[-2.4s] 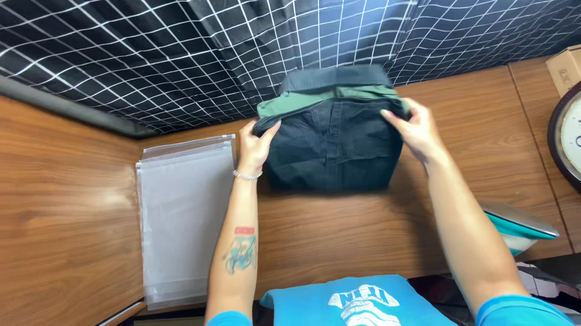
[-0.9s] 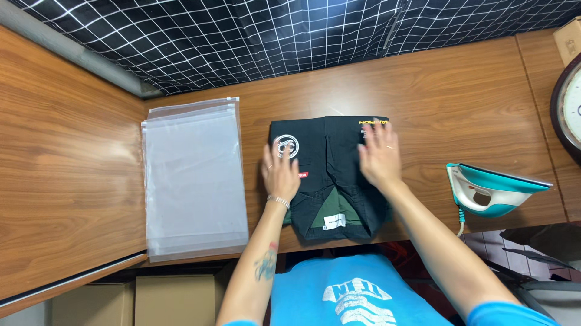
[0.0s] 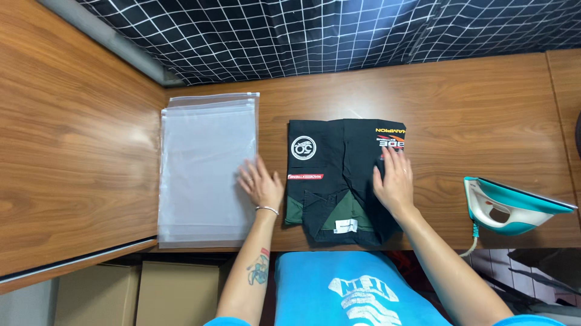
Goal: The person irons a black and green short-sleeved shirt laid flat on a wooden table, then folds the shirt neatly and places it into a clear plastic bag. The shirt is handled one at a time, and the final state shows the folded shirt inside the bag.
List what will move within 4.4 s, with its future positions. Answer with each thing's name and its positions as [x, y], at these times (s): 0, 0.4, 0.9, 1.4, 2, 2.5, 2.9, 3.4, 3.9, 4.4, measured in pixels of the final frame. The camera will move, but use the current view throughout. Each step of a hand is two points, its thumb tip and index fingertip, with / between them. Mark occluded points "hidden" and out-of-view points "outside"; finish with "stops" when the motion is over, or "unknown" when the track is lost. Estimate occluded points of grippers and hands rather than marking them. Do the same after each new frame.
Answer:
black and green shirt: [345, 179] [344, 180] [371, 184] [378, 190] [378, 190] [378, 190] [375, 186] [376, 186] [364, 187] [345, 181]
clear plastic zip bag: [211, 168] [222, 168] [224, 170] [242, 176] [255, 177] [245, 171] [235, 158] stops
left hand: [276, 175]/[257, 156] [264, 181]/[266, 166] [238, 212]/[242, 193] [265, 181]/[272, 173] [221, 197]/[223, 178] [294, 203]/[291, 179] [257, 192]/[271, 177] [381, 179]/[380, 165] [373, 138]/[371, 143] [359, 132]/[359, 129]
right hand: [375, 170]/[383, 148] [377, 179]/[403, 176] [411, 177]/[431, 173] [361, 178]/[355, 179] [301, 197]/[301, 202] [319, 207]/[316, 204] [421, 206]/[458, 203] [420, 209]/[429, 205] [367, 224]/[367, 210] [356, 224]/[355, 209]

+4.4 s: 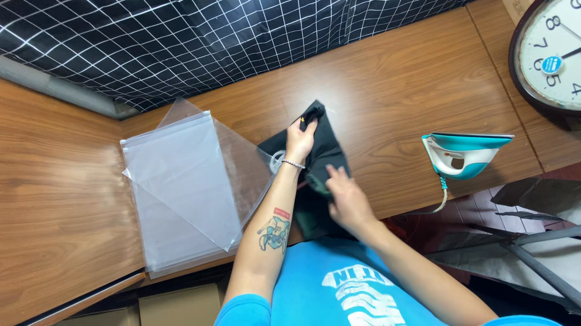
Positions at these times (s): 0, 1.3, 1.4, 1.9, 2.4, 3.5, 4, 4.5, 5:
black and green shirt: [313, 168] [346, 145] [348, 145] [344, 144] [345, 150] [347, 161] [354, 177] [353, 181] [354, 183]
left hand: [317, 118]/[316, 116] [342, 100]/[338, 102] [341, 97]/[339, 98] [332, 96]/[324, 100] [297, 120]/[294, 127] [318, 164]/[322, 143] [275, 193]/[259, 169] [263, 193]/[261, 185] [260, 199]/[258, 178]
right hand: [333, 205]/[329, 191] [342, 177]/[351, 151] [342, 177]/[351, 150] [326, 198]/[327, 173] [349, 155]/[355, 133] [329, 150]/[339, 114] [351, 164]/[357, 157] [338, 161]/[347, 159] [345, 163]/[344, 155]

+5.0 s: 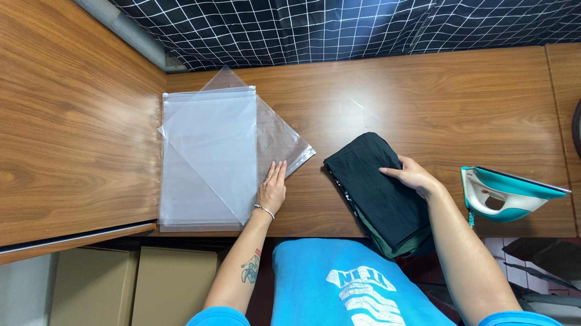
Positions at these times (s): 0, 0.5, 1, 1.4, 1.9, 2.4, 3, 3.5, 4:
black and green shirt: [381, 193] [376, 198] [366, 210] [363, 211] [356, 194] [333, 186] [330, 190] stops
clear plastic zip bag: [236, 145] [238, 147] [266, 138] [283, 139] [279, 130] [290, 129] [289, 132] [315, 132] [330, 149]
left hand: [281, 184]/[285, 163] [287, 173]/[288, 169] [310, 164]/[315, 160] [322, 177]/[329, 172] [293, 193]/[295, 178] [298, 192]/[308, 181] [303, 201]/[272, 193] [286, 196]/[286, 196] [295, 207]/[294, 213]
right hand: [378, 171]/[378, 163] [371, 174]/[370, 164] [343, 189]/[338, 183] [345, 184]/[344, 182] [350, 163]/[351, 163] [325, 161]/[343, 141] [354, 168]/[353, 161] [367, 191]/[368, 185] [380, 209]/[381, 204]

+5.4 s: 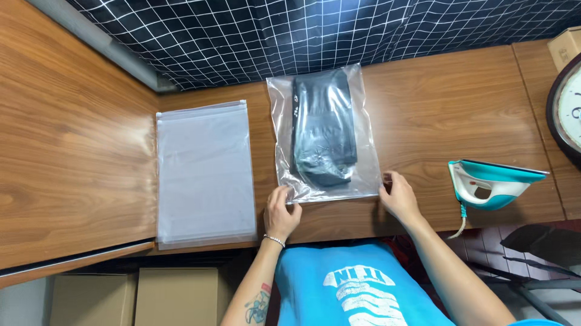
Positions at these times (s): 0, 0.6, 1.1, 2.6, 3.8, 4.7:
black and green shirt: [323, 129] [323, 124] [323, 123] [319, 120] [350, 148] [350, 148]
clear plastic zip bag: [323, 136] [324, 133] [324, 130] [320, 128] [349, 152] [349, 152]
left hand: [296, 203]/[292, 189] [294, 192]/[292, 195] [295, 201]/[296, 205] [276, 191]/[276, 196] [350, 162]/[345, 140] [227, 257]/[210, 249]
right hand: [380, 186]/[385, 173] [378, 179]/[383, 182] [298, 200]/[298, 207] [378, 179]/[386, 179] [360, 163]/[365, 142] [271, 214]/[261, 202]

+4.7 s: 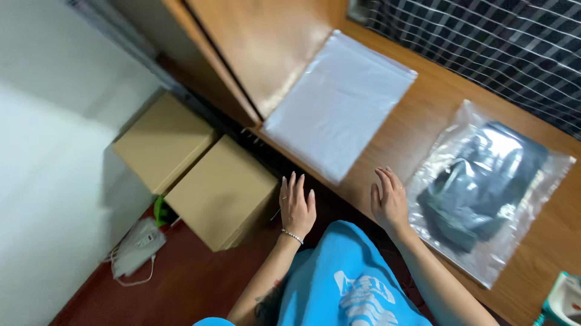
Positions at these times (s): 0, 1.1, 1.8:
brown cardboard box: [165, 142] [163, 164] [164, 155]
left hand: [313, 193]/[303, 176] [154, 207]/[137, 213] [155, 202]/[147, 211]
right hand: [374, 186]/[376, 170] [210, 148]/[221, 141] [206, 131]/[214, 127]

